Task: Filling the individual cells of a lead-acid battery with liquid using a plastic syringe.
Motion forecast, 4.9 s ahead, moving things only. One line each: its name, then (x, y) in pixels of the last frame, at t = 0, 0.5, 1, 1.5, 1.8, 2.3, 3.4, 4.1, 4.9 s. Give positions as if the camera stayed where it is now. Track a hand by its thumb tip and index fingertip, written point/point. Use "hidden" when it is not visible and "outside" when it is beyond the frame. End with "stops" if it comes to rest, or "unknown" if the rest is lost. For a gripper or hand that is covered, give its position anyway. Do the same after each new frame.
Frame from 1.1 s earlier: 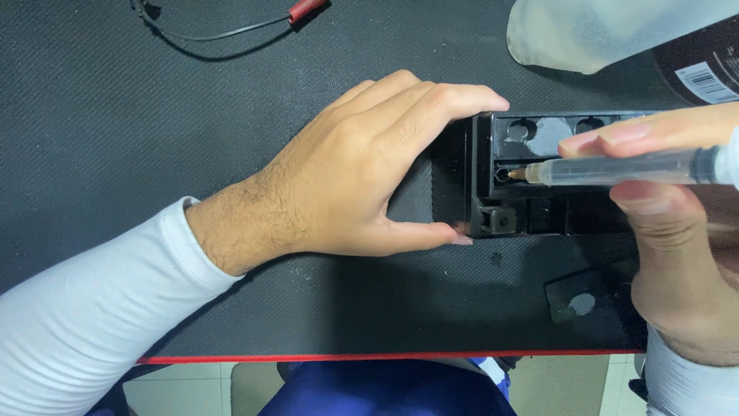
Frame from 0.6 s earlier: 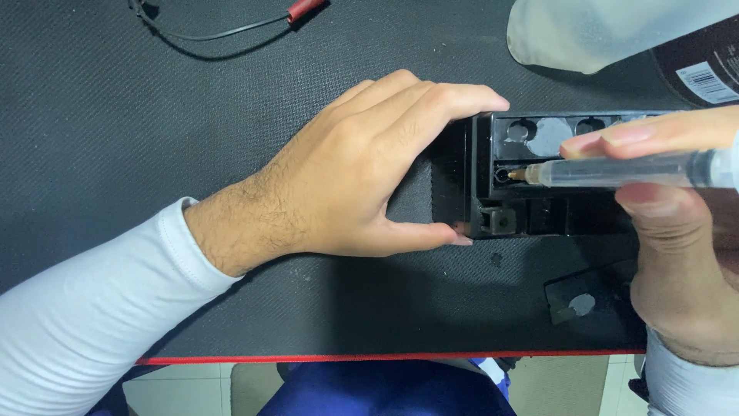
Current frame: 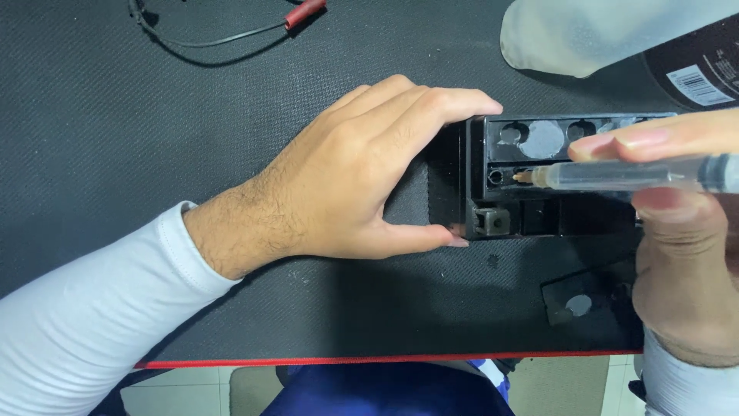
clear plastic syringe: (641, 176) (648, 177) (651, 178) (654, 178) (655, 178) (652, 178) (654, 179) (691, 171) (679, 171)
right hand: (668, 170)/(622, 139) (674, 170)/(628, 136) (678, 179)/(629, 137) (689, 179)/(637, 140) (693, 178)/(634, 137) (686, 179)/(625, 140) (694, 182)/(628, 140) outside/(692, 122) (725, 170)/(647, 131)

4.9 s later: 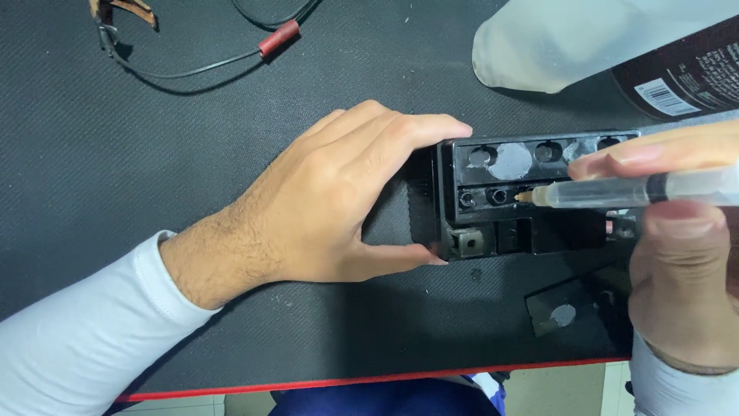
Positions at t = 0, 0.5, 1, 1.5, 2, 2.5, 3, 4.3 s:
clear plastic syringe: (642, 191) (639, 192) (641, 194) (642, 196) (650, 200) (656, 206) stops
right hand: (681, 192)/(612, 150) (672, 194)/(611, 153) (680, 196)/(612, 154) (684, 197)/(617, 158) (698, 205)/(626, 161) (718, 207)/(630, 177) (729, 207)/(625, 180) (725, 210)/(633, 182)

